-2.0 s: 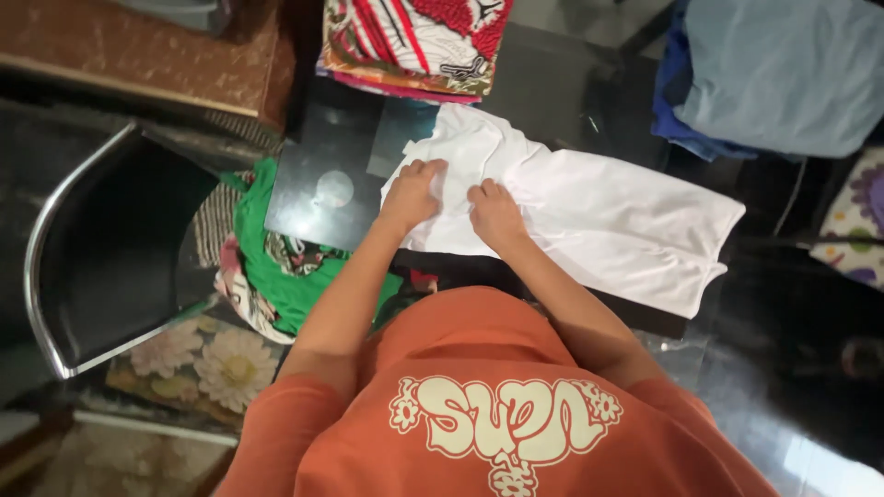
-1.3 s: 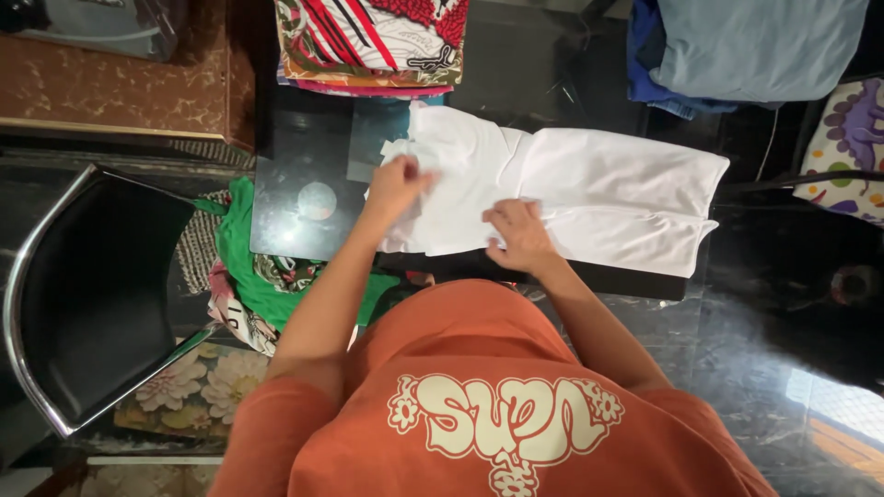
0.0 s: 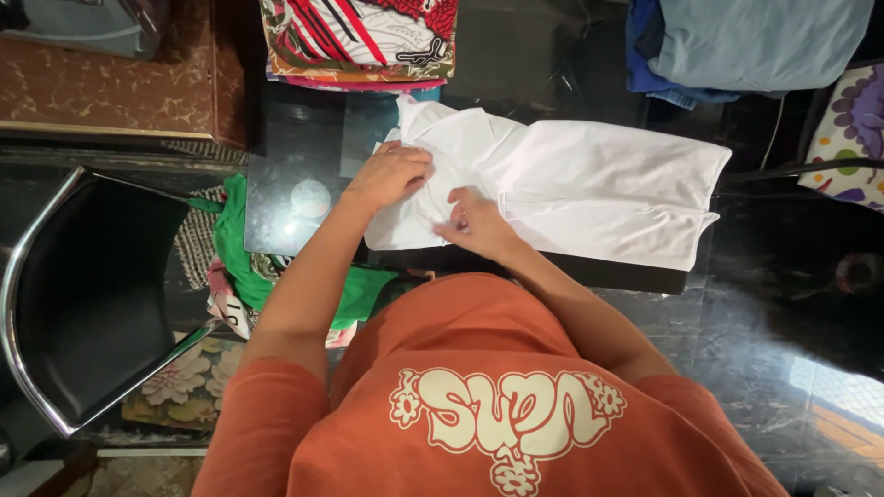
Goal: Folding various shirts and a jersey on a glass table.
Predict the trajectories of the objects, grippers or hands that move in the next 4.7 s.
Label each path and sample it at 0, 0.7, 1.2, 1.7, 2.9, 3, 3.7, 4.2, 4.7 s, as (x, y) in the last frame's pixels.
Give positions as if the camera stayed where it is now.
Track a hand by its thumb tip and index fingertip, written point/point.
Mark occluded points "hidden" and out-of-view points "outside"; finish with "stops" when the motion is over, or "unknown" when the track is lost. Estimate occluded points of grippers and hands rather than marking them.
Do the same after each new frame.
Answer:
white T-shirt with Brooklyn print: (547, 186) (547, 191) (549, 191) (532, 192) (546, 196) (550, 196) (503, 184) (495, 196) (533, 199)
left hand: (417, 183)/(425, 175) (429, 161)/(434, 147) (440, 129)/(426, 129) (406, 252)/(395, 216) (461, 224)/(467, 181) (487, 225)/(493, 179) (536, 241)/(548, 204) (549, 243)/(552, 206) (421, 245)/(407, 197)
right hand: (440, 228)/(448, 206) (516, 134)/(505, 130) (516, 156)/(529, 140) (454, 216)/(452, 198) (493, 240)/(488, 231) (530, 231)/(528, 221) (689, 223)/(668, 225) (707, 218)/(690, 211) (736, 203)/(714, 174)

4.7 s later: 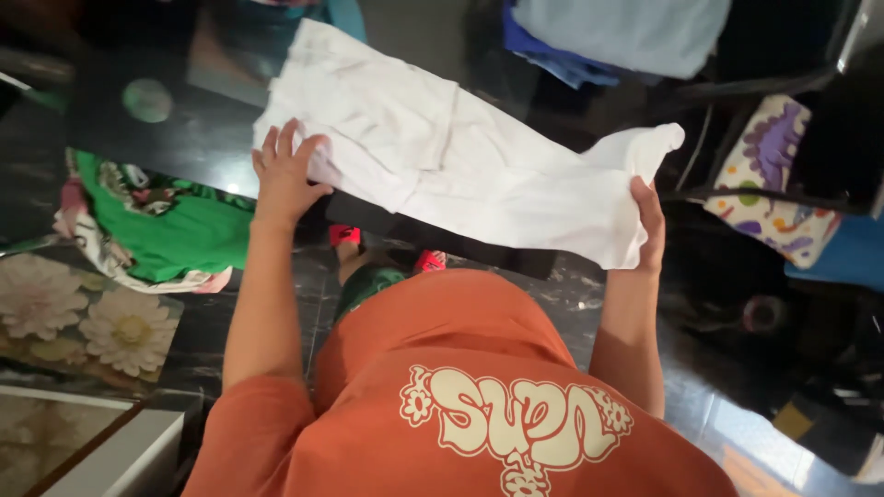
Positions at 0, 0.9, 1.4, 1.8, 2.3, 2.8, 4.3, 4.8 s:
white T-shirt with Brooklyn print: (453, 155) (415, 148) (411, 151) (317, 40) (388, 168) (391, 152) (414, 159) (404, 164)
left hand: (335, 192)/(324, 135) (337, 178)/(315, 174) (361, 177)/(351, 181) (276, 112)/(270, 89) (357, 235)/(365, 222) (326, 151)/(330, 152) (365, 152)/(338, 134) (345, 166)/(332, 160)
right hand: (640, 182)/(627, 154) (414, 86)/(412, 52) (383, 109)/(398, 86) (380, 32)/outside (460, 197)/(446, 180) (436, 111)/(444, 93) (472, 134)/(488, 112) (443, 129)/(445, 103)

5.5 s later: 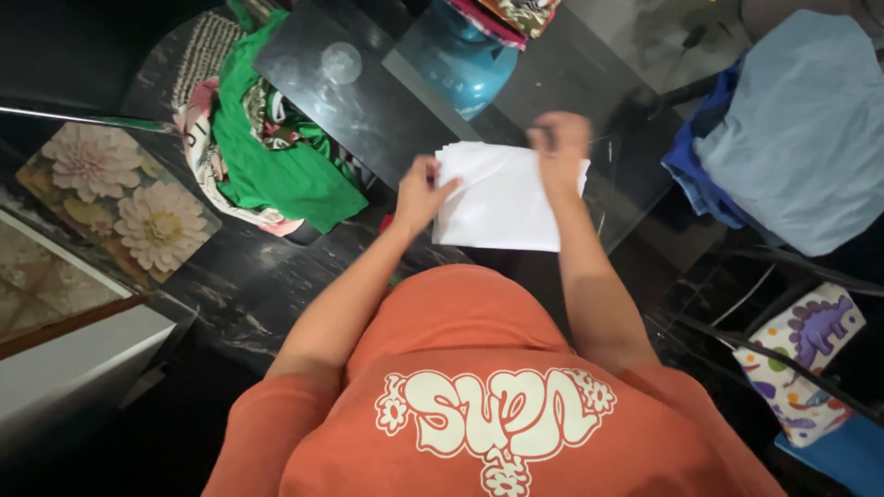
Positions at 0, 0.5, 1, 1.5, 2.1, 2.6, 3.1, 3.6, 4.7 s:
white T-shirt with Brooklyn print: (503, 196) (504, 178) (506, 179) (507, 176) (555, 140) (649, 29) (678, 12) outside outside
left hand: (458, 185)/(439, 171) (449, 131)/(442, 130) (457, 130)/(448, 134) (461, 131)/(442, 125) (529, 86)/(526, 85) outside (655, 16)/outside (613, 92)/(627, 58) (258, 162)/(234, 143)
right hand: (535, 132)/(543, 123) (576, 184)/(586, 184) (575, 196)/(578, 191) (575, 172)/(589, 171) (611, 150)/(610, 141) (706, 66)/(709, 69) (709, 62)/(753, 24) (622, 94)/(648, 50) (324, 140)/(316, 131)

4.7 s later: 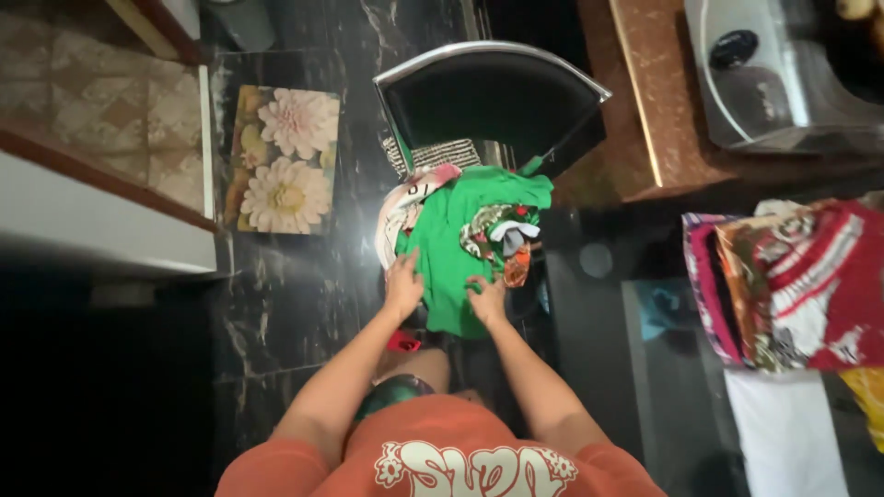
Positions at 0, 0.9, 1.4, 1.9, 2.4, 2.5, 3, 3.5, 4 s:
pink and cream basketball jersey: (402, 214) (436, 193) (528, 282) outside (649, 486) (647, 483) outside (645, 461) outside
left hand: (419, 275)/(417, 245) (433, 216)/(436, 211) (528, 278)/(539, 217) (640, 441)/(657, 443) (589, 438)/(623, 434) (609, 437)/(641, 428) (725, 427)/(747, 425) outside/(640, 494) outside
right hand: (467, 291)/(469, 279) (435, 247)/(447, 223) (558, 289)/(557, 253) outside outside outside outside outside outside

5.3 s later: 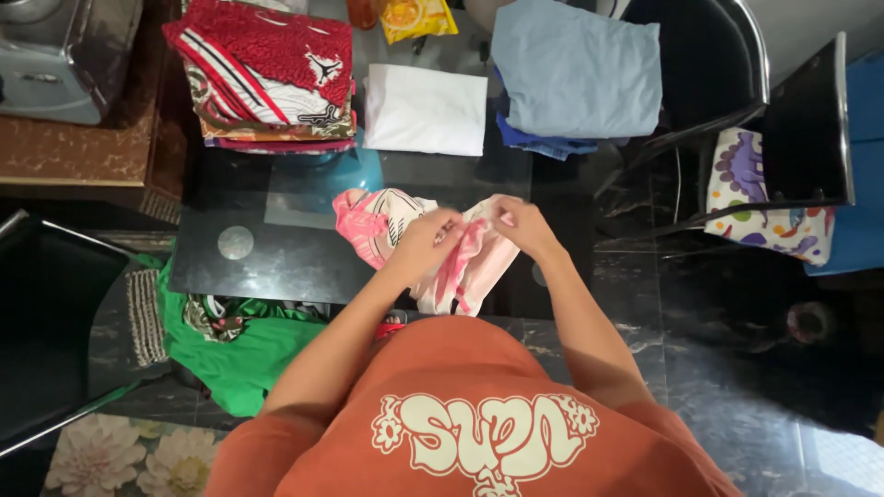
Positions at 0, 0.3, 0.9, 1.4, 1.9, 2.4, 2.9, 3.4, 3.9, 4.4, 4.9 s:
pink and cream basketball jersey: (435, 248) (450, 251) (459, 254) (489, 227) (442, 262) (563, 261) (459, 270) (317, 312) (167, 321) (436, 219) (440, 228)
left hand: (460, 232)/(460, 221) (490, 232)/(490, 223) (501, 246)/(496, 243) (346, 207)/(342, 194) (319, 230)/(341, 243) (407, 335)/(407, 314) (314, 267)/(313, 262) (65, 371)/(67, 359) outside (551, 130)/(557, 94) (369, 255)/(325, 206)
right hand: (497, 220)/(500, 213) (511, 222)/(516, 215) (530, 228)/(531, 215) (680, 197)/(679, 191) (611, 288)/(591, 264) (786, 213)/(784, 204) (662, 231)/(646, 220) (502, 303)/(491, 301) (408, 309)/(406, 299) (564, 304)/(560, 293) (528, 243)/(545, 211)

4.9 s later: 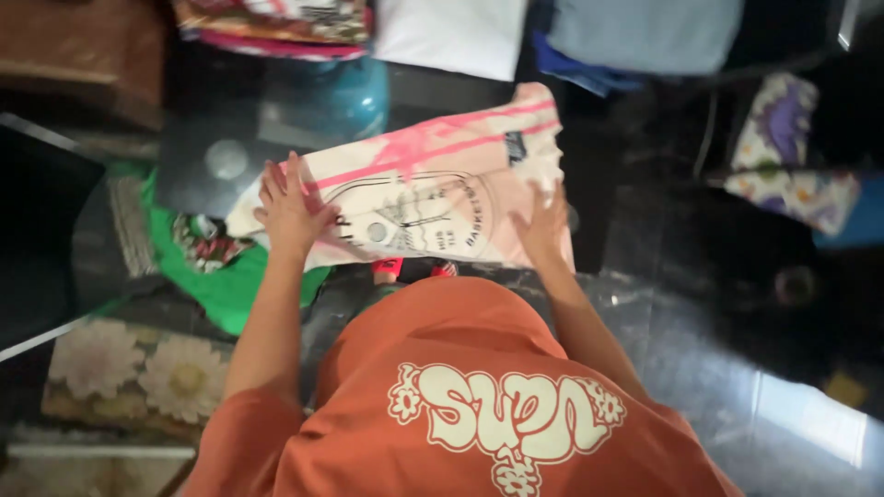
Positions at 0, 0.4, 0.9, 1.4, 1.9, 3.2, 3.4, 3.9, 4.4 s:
pink and cream basketball jersey: (421, 191) (407, 215) (445, 213) (442, 231) (528, 105) (462, 173) (461, 184) (459, 172) (458, 166)
left hand: (341, 213)/(293, 155) (263, 191)/(253, 178) (306, 160)/(307, 148) (258, 182)/(263, 170) (214, 53)/(232, 46) (382, 263)/(390, 238) (380, 265)/(388, 242) (370, 222)/(361, 207) (301, 197)/(292, 180)
right hand: (516, 214)/(539, 182) (529, 171)/(549, 151) (580, 186)/(595, 174) (648, 215)/(647, 189) (803, 185)/(868, 131) (590, 289)/(590, 273) (604, 293)/(601, 281) (601, 225)/(613, 224) (595, 231)/(609, 226)

